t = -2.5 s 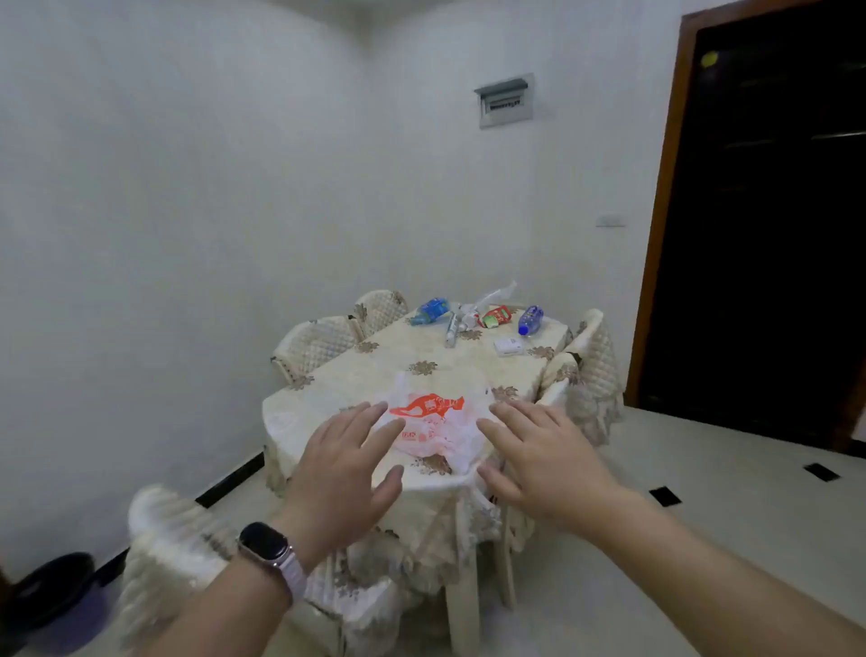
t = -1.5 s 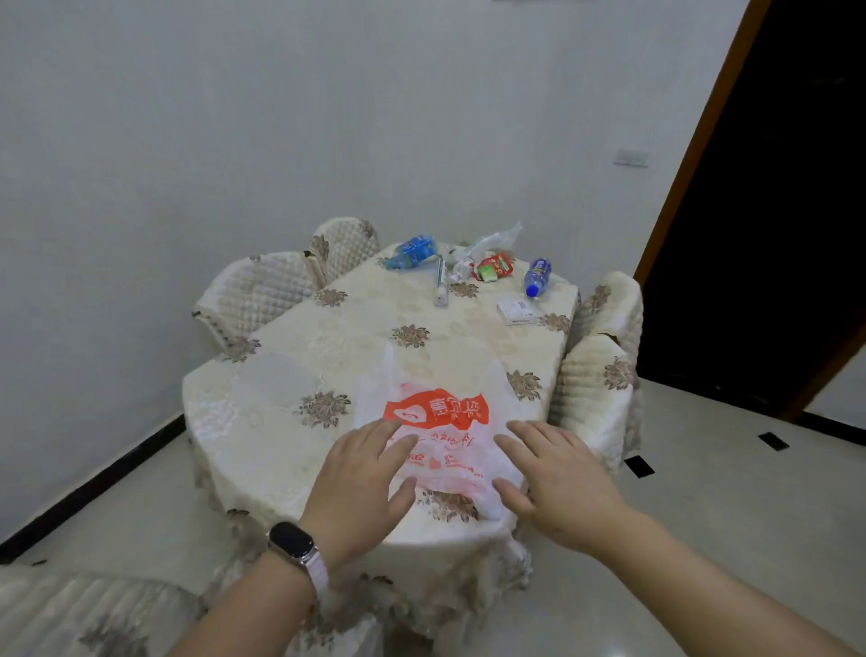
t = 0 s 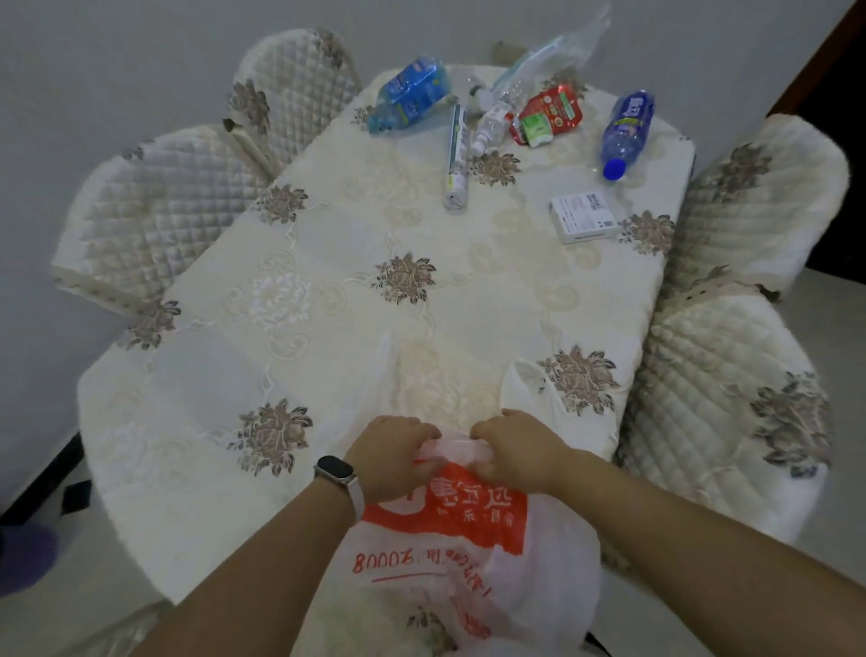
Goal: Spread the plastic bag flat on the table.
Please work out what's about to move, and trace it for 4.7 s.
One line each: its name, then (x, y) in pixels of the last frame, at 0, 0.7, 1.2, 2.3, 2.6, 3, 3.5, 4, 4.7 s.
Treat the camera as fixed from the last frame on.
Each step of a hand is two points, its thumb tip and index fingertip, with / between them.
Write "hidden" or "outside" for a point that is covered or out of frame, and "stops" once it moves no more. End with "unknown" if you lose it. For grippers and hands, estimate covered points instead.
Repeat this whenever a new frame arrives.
white plastic bag with red print: (453, 522) (435, 569) (419, 576) (420, 581) (425, 591) (429, 571) (417, 540) (371, 542) (377, 502)
left hand: (448, 458)/(439, 433) (415, 523)/(400, 513) (377, 568)/(367, 566) (401, 586)/(411, 566) (458, 564)/(488, 514) (444, 511)/(439, 505) (411, 476)/(414, 446) (379, 655)/(375, 584) (348, 603)/(324, 559)
right hand: (469, 464)/(479, 449) (472, 619)/(479, 544) (494, 549)/(503, 549) (505, 603)/(493, 568) (466, 637)/(471, 573) (507, 626)/(504, 612) (516, 634)/(522, 595) (389, 547)/(367, 506) (427, 504)/(399, 464)

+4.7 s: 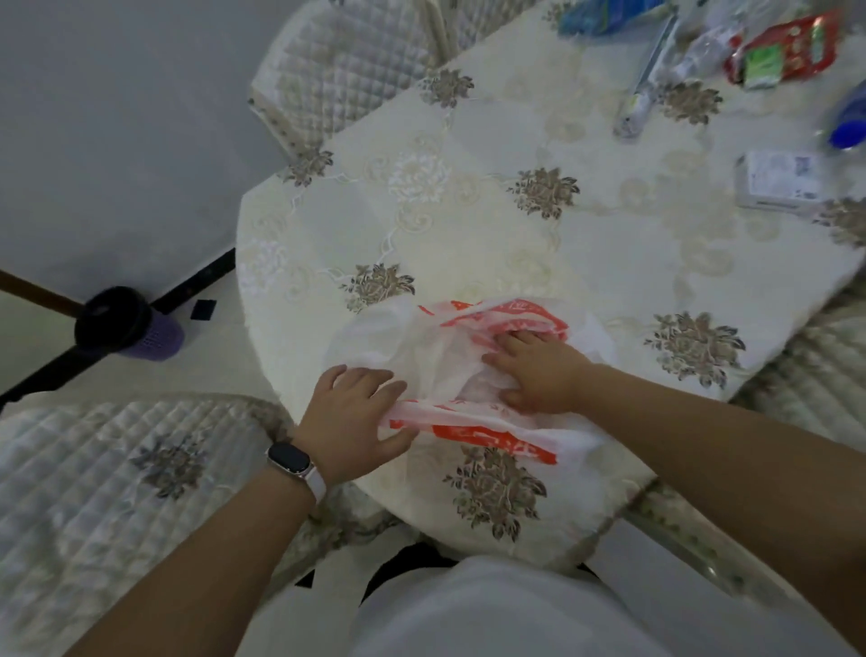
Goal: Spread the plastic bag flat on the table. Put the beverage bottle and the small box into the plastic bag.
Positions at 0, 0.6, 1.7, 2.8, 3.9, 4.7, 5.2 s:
white plastic bag with red print: (453, 373) (482, 361) stops
left hand: (410, 430)/(399, 392) (481, 408)/(486, 373) outside outside outside outside outside
right hand: (497, 392)/(482, 352) (551, 403)/(567, 370) outside outside outside outside outside

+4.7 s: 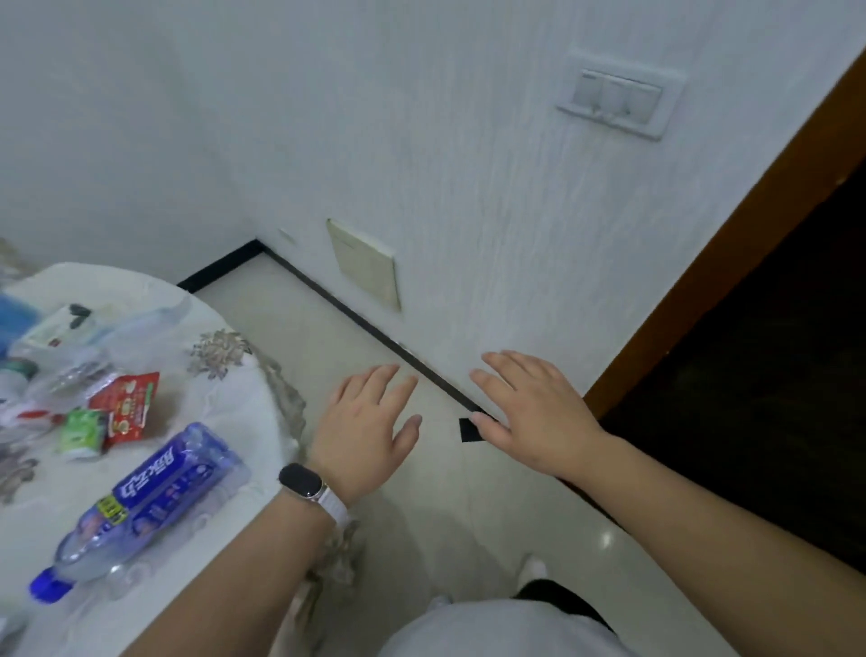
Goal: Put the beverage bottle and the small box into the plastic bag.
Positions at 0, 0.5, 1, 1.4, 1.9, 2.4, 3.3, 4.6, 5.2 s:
beverage bottle with blue cap and label: (139, 508) (139, 508) (139, 508) (139, 508) (139, 508) (152, 494) (126, 482) outside hidden
small green box: (84, 432) (84, 432) (84, 432) (84, 432) (84, 432) (92, 440) (67, 445) outside hidden
left hand: (412, 418)/(404, 384) (346, 328)/(326, 310) (254, 366)/(219, 372) (160, 447)/(138, 473) (140, 469)/(107, 515) (134, 461)/(149, 522) (122, 445)/(116, 499) outside unknown
right hand: (477, 416)/(480, 379) (397, 290)/(387, 273) (299, 307)/(276, 301) (193, 320)/(169, 318) (105, 393)/(77, 398) (85, 428)/(64, 437) (71, 434)/(61, 425) outside unknown

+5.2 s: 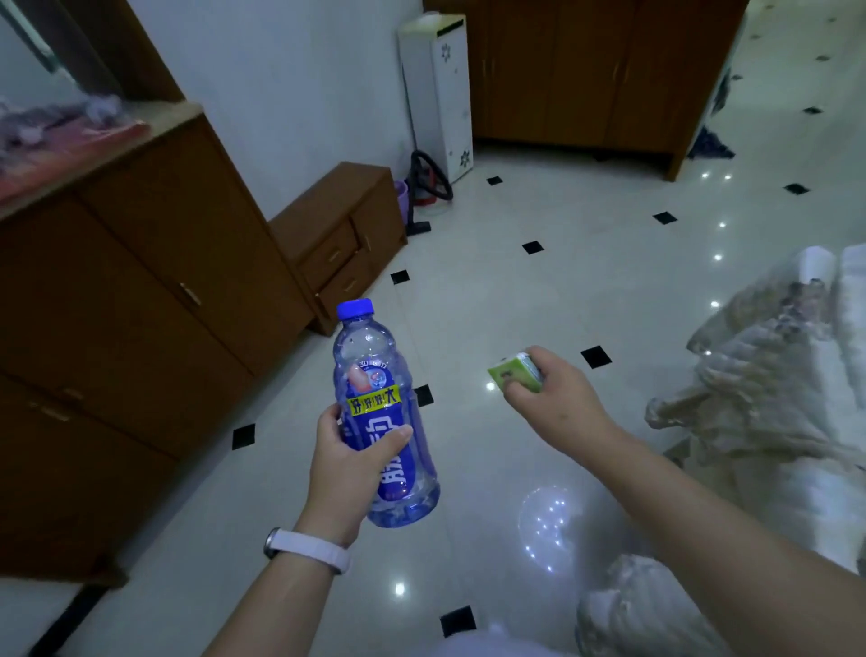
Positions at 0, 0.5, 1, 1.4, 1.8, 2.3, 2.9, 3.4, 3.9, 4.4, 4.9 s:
beverage bottle with blue cap and label: (382, 416) (448, 269) (534, 165) (637, 133) (761, 83) outside outside outside outside outside outside
small green box: (516, 374) (557, 283) (634, 194) (724, 172) (863, 138) outside outside outside outside stops
left hand: (407, 428)/(364, 399) (464, 287)/(439, 267) (543, 178)/(527, 169) (640, 149)/(626, 138) (763, 99)/(750, 89) (861, 108)/outside outside outside outside outside outside
right hand: (514, 385)/(521, 388) (550, 282)/(556, 283) (622, 183)/(627, 185) (717, 158)/(721, 162) (856, 121)/(859, 127) outside outside outside outside outside outside

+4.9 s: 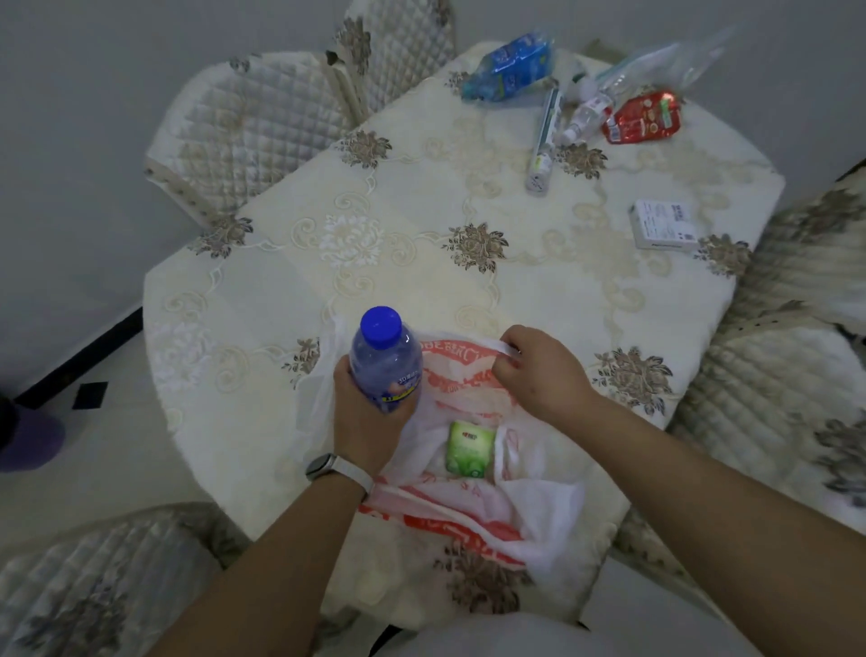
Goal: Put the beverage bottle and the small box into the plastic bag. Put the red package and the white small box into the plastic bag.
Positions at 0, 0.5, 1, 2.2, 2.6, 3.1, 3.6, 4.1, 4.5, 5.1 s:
white plastic bag with red print: (447, 447) (453, 431) stops
left hand: (416, 394)/(376, 350) (426, 447)/(388, 393) (657, 535)/(628, 467) outside outside outside outside outside outside/(858, 41) (782, 35)/(756, 36)
right hand: (500, 358)/(508, 359) (528, 410)/(533, 376) (713, 521)/(702, 468) outside outside outside outside outside outside (793, 19)/(760, 23)

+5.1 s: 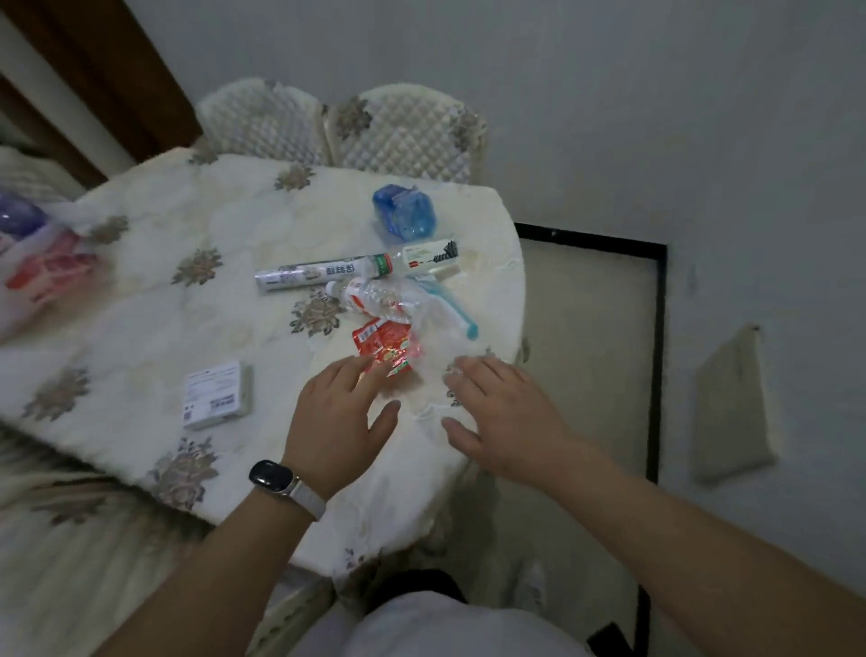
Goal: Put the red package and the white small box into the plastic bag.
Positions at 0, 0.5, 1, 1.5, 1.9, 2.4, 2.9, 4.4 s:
red food package: (387, 344) (387, 344) (387, 344) (388, 354) (384, 372) (386, 386) (357, 421) outside
small white box: (214, 394) (214, 394) (219, 389) (245, 389) (279, 400) (301, 441) (282, 514) outside
left hand: (392, 404)/(384, 369) (260, 382)/(240, 374) (228, 395)/(190, 398) (260, 387)/(198, 391) (277, 401)/(256, 402) (300, 448)/(280, 448) (284, 519)/(255, 529) outside
right hand: (450, 421)/(454, 384) (365, 372)/(368, 350) (377, 350)/(392, 331) (382, 368)/(387, 331) (399, 357)/(386, 324) (379, 372)/(376, 370) (340, 403)/(335, 403) outside

